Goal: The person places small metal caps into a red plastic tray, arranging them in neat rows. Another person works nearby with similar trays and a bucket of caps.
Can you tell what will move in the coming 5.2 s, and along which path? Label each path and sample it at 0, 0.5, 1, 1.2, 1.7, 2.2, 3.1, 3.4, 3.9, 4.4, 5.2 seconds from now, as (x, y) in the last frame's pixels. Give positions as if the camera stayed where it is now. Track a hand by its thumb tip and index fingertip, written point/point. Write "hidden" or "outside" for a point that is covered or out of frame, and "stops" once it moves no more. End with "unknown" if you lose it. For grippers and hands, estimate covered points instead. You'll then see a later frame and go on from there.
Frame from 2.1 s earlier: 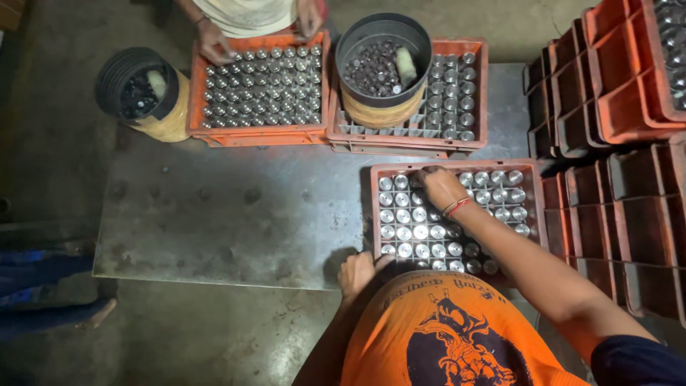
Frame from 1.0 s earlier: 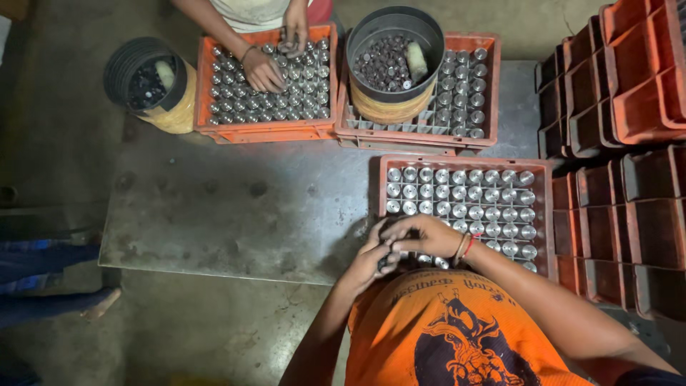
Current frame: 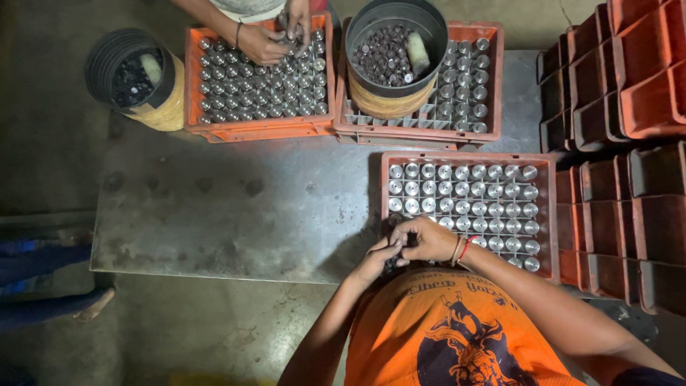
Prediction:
handful of small metal caps: (391, 263) (400, 249) (398, 242) (401, 247) (410, 261) (421, 279) (402, 272) (414, 293) (418, 300) (405, 295) (405, 299)
left hand: (399, 243)/(408, 237) (400, 228)/(407, 238) (400, 220)/(405, 232) (408, 228)/(415, 222) outside (426, 260)/(435, 259) (412, 264)/(421, 256) (416, 282)/(426, 293) (419, 286)/(430, 292) (406, 277)/(402, 252) (406, 287)/(413, 294)
right hand: (400, 258)/(395, 247) (405, 229)/(402, 217) (406, 221)/(398, 216) (405, 191)/(402, 184) (402, 193)/(404, 193) (416, 220)/(419, 207) (424, 240)/(424, 238) (430, 201)/(425, 194) (424, 201)/(428, 201) (418, 281)/(409, 267) (407, 221)/(405, 216)

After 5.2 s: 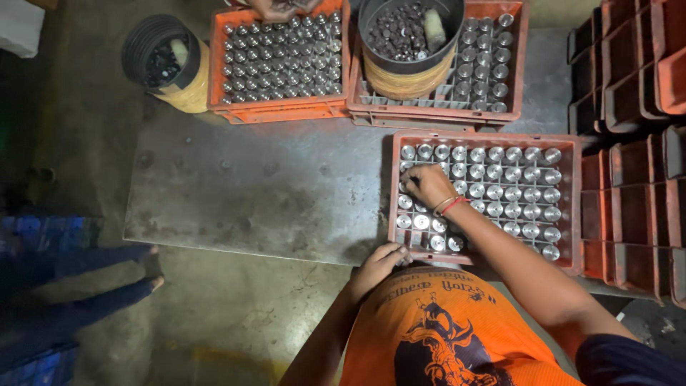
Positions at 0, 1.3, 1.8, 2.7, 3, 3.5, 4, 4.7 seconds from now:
handful of small metal caps: (399, 264) (395, 244) (384, 257) (398, 254) (391, 265) (394, 258) (407, 267) (405, 274)
left hand: (401, 251)/(408, 259) (393, 228)/(395, 219) (383, 245)/(393, 243) (399, 242)/(400, 230) (392, 256)/(397, 252) (396, 242)/(394, 240) (412, 255)/(416, 246) (408, 255)/(412, 261)
right hand: (405, 183)/(403, 178) (408, 221)/(403, 216) (408, 212)/(405, 208) (412, 231)/(412, 224) (409, 226)/(405, 224) (409, 232)/(410, 220) (428, 237)/(426, 232) (428, 231)/(428, 227)

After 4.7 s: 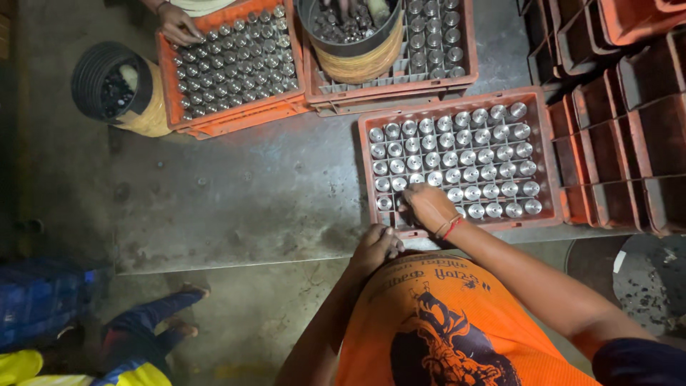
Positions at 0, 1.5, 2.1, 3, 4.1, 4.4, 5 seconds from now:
handful of small metal caps: (392, 250) (377, 225) (380, 236) (375, 230) (385, 228) (382, 224) (376, 238)
left hand: (392, 230)/(397, 236) (378, 209)/(376, 207) (385, 225)/(386, 218) (381, 217)/(372, 190) (387, 215)/(391, 203) (383, 211)/(384, 192) (376, 240)/(385, 235)
right hand: (407, 202)/(407, 198) (402, 174)/(398, 168) (391, 171)/(393, 166) (379, 227)/(366, 210) (397, 173)/(405, 155) (384, 216)/(388, 205) (403, 135)/(400, 132)

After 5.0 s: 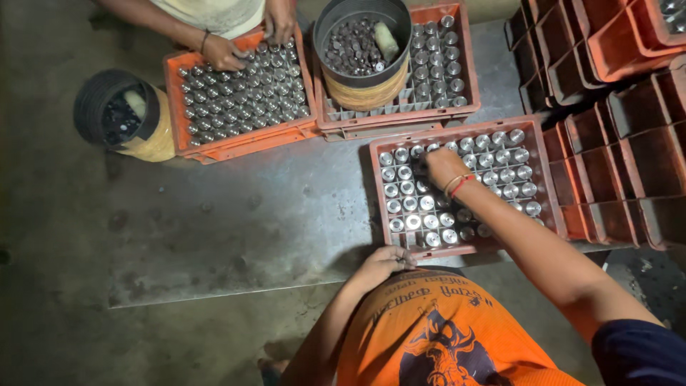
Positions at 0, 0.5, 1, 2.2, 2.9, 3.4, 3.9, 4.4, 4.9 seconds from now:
handful of small metal caps: (403, 262) (398, 247) (392, 249) (394, 251) hidden hidden hidden hidden hidden
left hand: (404, 264)/(411, 258) (406, 241)/(412, 243) (399, 242)/(393, 234) (403, 248)/(399, 220) (392, 245)/(396, 229) (408, 251)/(406, 213) (400, 231)/(398, 207) (380, 220)/(378, 205) (372, 228)/(371, 216)
right hand: (428, 164)/(424, 161) (416, 161)/(416, 162) (395, 256)/(394, 244) (397, 258)/(389, 239) (424, 218)/(424, 212) (409, 257)/(411, 248) (434, 232)/(423, 220) (426, 226)/(424, 227) (424, 227)/(426, 223)

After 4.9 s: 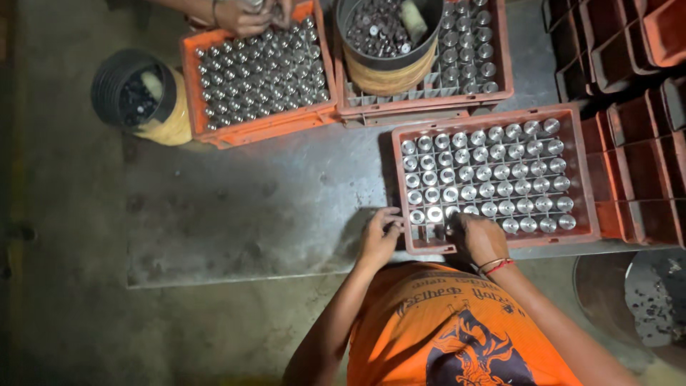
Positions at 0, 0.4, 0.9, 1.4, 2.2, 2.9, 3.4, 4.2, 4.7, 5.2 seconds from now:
black bucket wrapped in yellow twine: (141, 95) (141, 95) (134, 102) (155, 113) (325, 196) (330, 198) stops
handful of small metal caps: hidden hidden hidden hidden hidden hidden hidden (321, 203) (421, 232) (420, 243)
left hand: (397, 223)/(397, 211) (323, 211)/(319, 204) (164, 126)/(149, 113) (178, 142)/(170, 138) (343, 215)/(334, 219) (369, 206)/(339, 186) (331, 194)/(331, 184) (309, 178)/(321, 179) (422, 206)/(439, 215) (426, 224)/(432, 236)
right hand: (454, 225)/(457, 220) (453, 235)/(468, 224) (459, 216)/(468, 220) (338, 318)/(361, 311) (570, 228)/(587, 214) (547, 227)/(556, 213) (528, 207)/(536, 204) (504, 201)/(509, 195) (430, 225)/(433, 208) (454, 187)/(452, 187)

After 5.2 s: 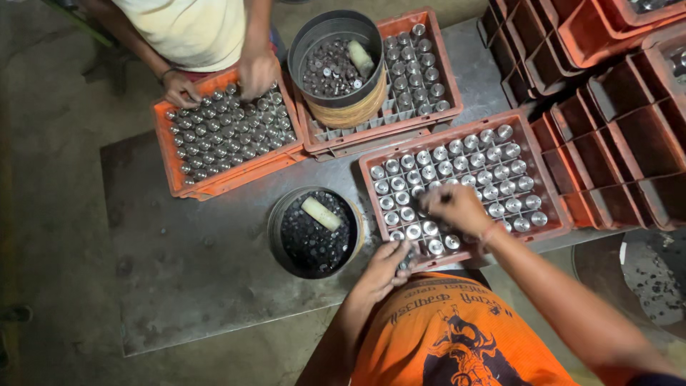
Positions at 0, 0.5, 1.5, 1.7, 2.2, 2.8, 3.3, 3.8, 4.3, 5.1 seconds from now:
handful of small metal caps: (404, 263) (409, 259) (425, 259) (427, 267) (413, 271) (417, 252) (418, 254) (420, 262) (417, 253) (418, 261)
left hand: (407, 244)/(414, 254) (427, 258)/(425, 268) (439, 250)/(439, 263) (433, 263)/(435, 269) (420, 276)/(424, 271) (420, 241)/(422, 240) (418, 241)/(420, 241) (436, 271)/(436, 268) (432, 252)/(431, 252) (425, 247)/(431, 251)
right hand: (425, 205)/(424, 205) (428, 152)/(421, 148) (437, 231)/(430, 225) (437, 173)/(437, 165) (438, 168)/(436, 166) (430, 250)/(422, 239) (430, 238)/(431, 234) (440, 183)/(433, 180) (434, 193)/(439, 186) (442, 211)/(447, 200)

